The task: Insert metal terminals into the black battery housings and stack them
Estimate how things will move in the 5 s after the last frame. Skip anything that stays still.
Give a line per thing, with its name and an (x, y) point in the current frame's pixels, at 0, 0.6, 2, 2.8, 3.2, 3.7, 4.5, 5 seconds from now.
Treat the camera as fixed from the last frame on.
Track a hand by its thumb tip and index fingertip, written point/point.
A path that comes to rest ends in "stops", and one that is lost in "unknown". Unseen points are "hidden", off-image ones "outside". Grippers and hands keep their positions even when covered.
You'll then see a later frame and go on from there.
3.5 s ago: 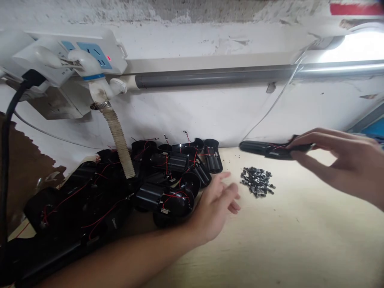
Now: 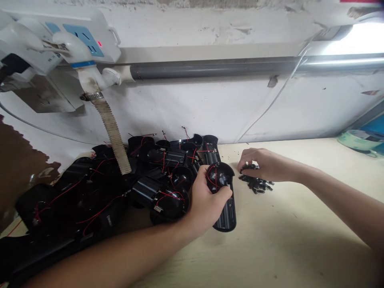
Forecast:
black battery housing with red wire: (223, 196) (223, 195) (219, 188) (219, 189) (217, 193) (221, 194) stops
small metal terminal: hidden hidden (227, 175) (228, 179) (228, 184) hidden hidden hidden
left hand: (227, 189)/(220, 178) (228, 188)/(220, 178) (223, 178)/(211, 172) (223, 180)/(211, 172) (223, 184)/(212, 174) (235, 194)/(226, 170) (242, 206)/(232, 177) (242, 208)/(232, 176)
right hand: (243, 171)/(240, 172) (242, 167)/(238, 169) (227, 179)/(225, 174) (228, 181)/(226, 180) (230, 189)/(232, 184) (234, 190)/(218, 158) (235, 199)/(219, 165) (235, 200)/(220, 166)

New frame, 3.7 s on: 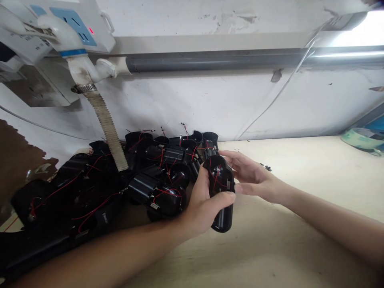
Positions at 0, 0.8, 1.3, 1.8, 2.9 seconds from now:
black battery housing with red wire: (220, 192) (224, 193) (223, 193) (222, 186) (229, 182)
left hand: (234, 192)/(226, 168) (241, 204)/(232, 175) (241, 207)/(232, 174) (232, 191)/(217, 162) (238, 195)/(224, 162)
right hand: (233, 188)/(218, 155) (234, 198)/(218, 162) (234, 198)/(219, 163) (233, 182)/(221, 157) (234, 189)/(228, 164)

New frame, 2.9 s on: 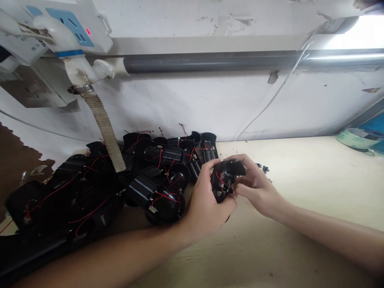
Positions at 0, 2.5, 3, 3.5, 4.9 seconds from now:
black battery housing with red wire: (227, 182) (140, 171) stops
black battery housing with red wire: hidden hidden hidden (232, 183) (222, 185)
left hand: (236, 195)/(222, 162) (252, 210)/(250, 212) (246, 196)/(243, 187) (235, 182)/(222, 164) (229, 188)/(222, 167)

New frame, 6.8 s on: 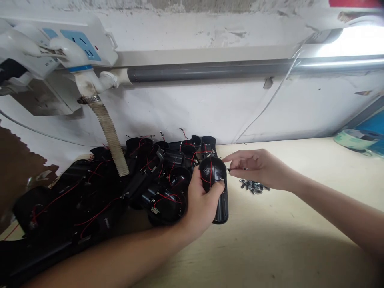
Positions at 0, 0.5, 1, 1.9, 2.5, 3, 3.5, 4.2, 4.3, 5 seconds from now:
small metal terminal: (229, 170) (224, 177) (224, 177) (224, 180) hidden hidden hidden hidden hidden hidden
left hand: (223, 181)/(215, 174) (217, 176)/(210, 167) (216, 177)/(211, 171) (215, 178)/(210, 174) (221, 178)/(215, 178) (241, 201)/(226, 180) (238, 200)/(227, 179) (244, 201)/(227, 173) (243, 201)/(228, 175) (242, 201)/(232, 178)
right hand: (229, 173)/(224, 168) (225, 180)/(221, 180) (223, 180)/(222, 178) (223, 185)/(228, 184) (227, 187)/(215, 156) (234, 197)/(220, 162) (236, 195)/(216, 162) (234, 197)/(219, 164) (234, 198)/(218, 164) (231, 195)/(219, 166)

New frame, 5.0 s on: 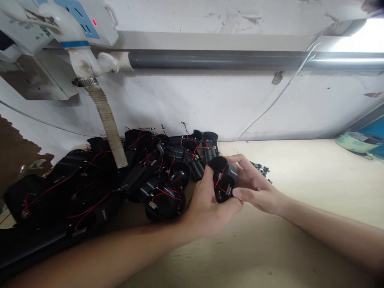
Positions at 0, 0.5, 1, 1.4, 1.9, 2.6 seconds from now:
left hand: (243, 198)/(234, 175) (262, 213)/(238, 173) (256, 202)/(233, 173) (252, 201)/(234, 175) (252, 202)/(233, 176) (235, 192)/(219, 158)
right hand: (233, 192)/(222, 162) (239, 198)/(223, 159) (235, 193)/(221, 162) (230, 194)/(217, 168) (233, 195)/(217, 166) (231, 182)/(221, 159)

